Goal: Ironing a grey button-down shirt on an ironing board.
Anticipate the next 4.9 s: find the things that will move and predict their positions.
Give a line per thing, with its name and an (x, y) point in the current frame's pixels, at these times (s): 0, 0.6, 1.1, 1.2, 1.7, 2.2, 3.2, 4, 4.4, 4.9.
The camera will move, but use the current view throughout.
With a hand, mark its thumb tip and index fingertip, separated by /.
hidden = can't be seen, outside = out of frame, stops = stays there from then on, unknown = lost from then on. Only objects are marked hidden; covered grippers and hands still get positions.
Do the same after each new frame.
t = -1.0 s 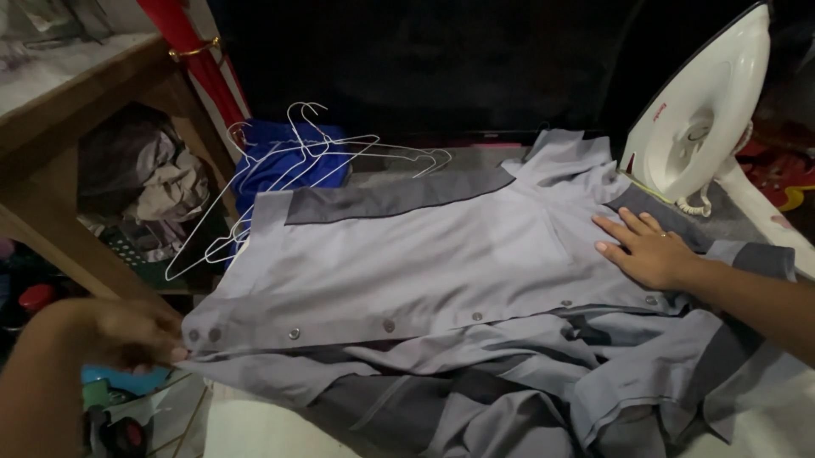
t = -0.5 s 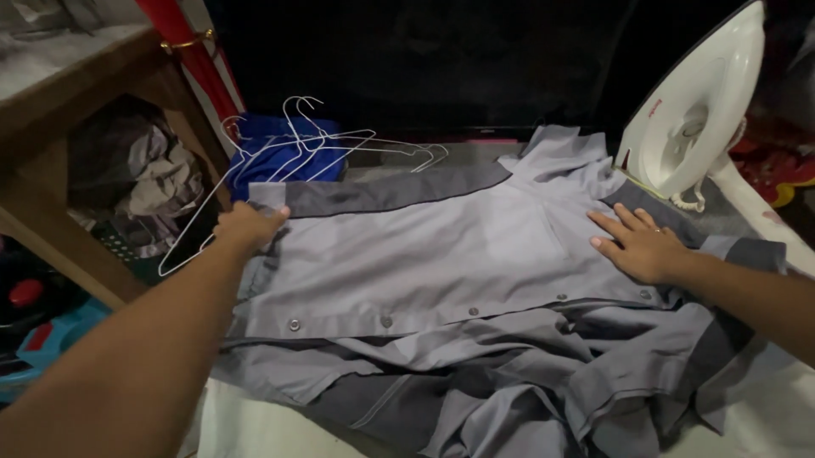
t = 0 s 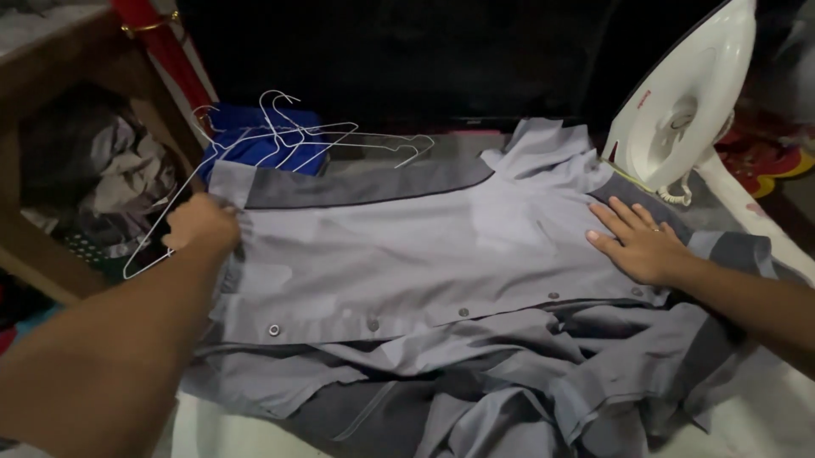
white electric iron: (681, 102) (681, 102) (681, 102) (681, 102) (681, 102) (681, 102) (681, 102) (689, 101) (693, 100) (645, 79)
grey button-down shirt: (461, 293) (460, 296) (458, 293) (454, 290) (459, 290) (463, 295) (463, 304) stops
left hand: (235, 210)/(221, 210) (413, 251)/(380, 204) (348, 234)/(330, 210) (335, 232)/(317, 210) (290, 214)/(277, 186) (265, 177)/(227, 161) (239, 187)/(197, 184) (247, 179)/(218, 187) (250, 179)/(186, 188) (248, 165)/(203, 180)
right hand: (590, 239)/(593, 205) (556, 241)/(547, 207) (564, 224)/(565, 203) (550, 214)/(551, 203) (513, 217)/(506, 192) (495, 231)/(488, 201) (648, 156)/(656, 140) (681, 132)/(740, 111) (696, 125)/(742, 120) (664, 92)/(691, 69)

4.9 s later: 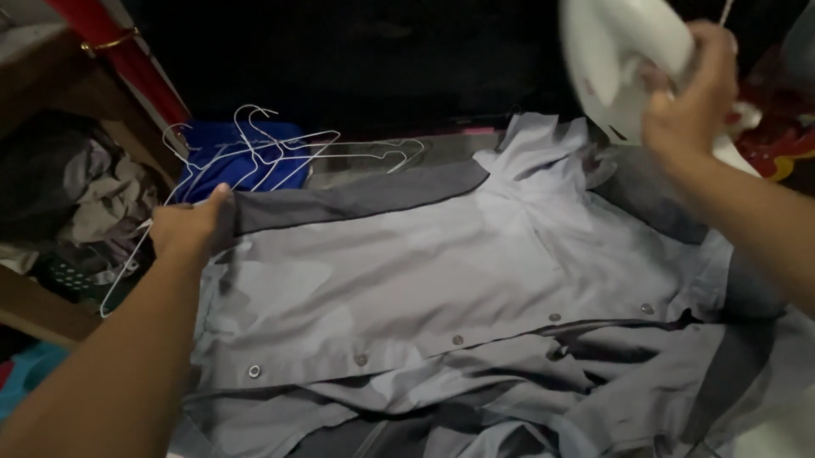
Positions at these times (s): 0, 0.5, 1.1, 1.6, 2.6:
white electric iron: (627, 66) (441, 198) (458, 203) (446, 206) (416, 203)
left hand: (225, 190)/(181, 210) (208, 208)/(181, 209) (184, 206)/(171, 194) (198, 200)/(175, 206) (211, 204)/(173, 227)
right hand: (653, 75)/(681, 48) (419, 174)/(421, 134) (426, 171)/(426, 143) (421, 185)/(414, 160) (388, 174)/(386, 152)

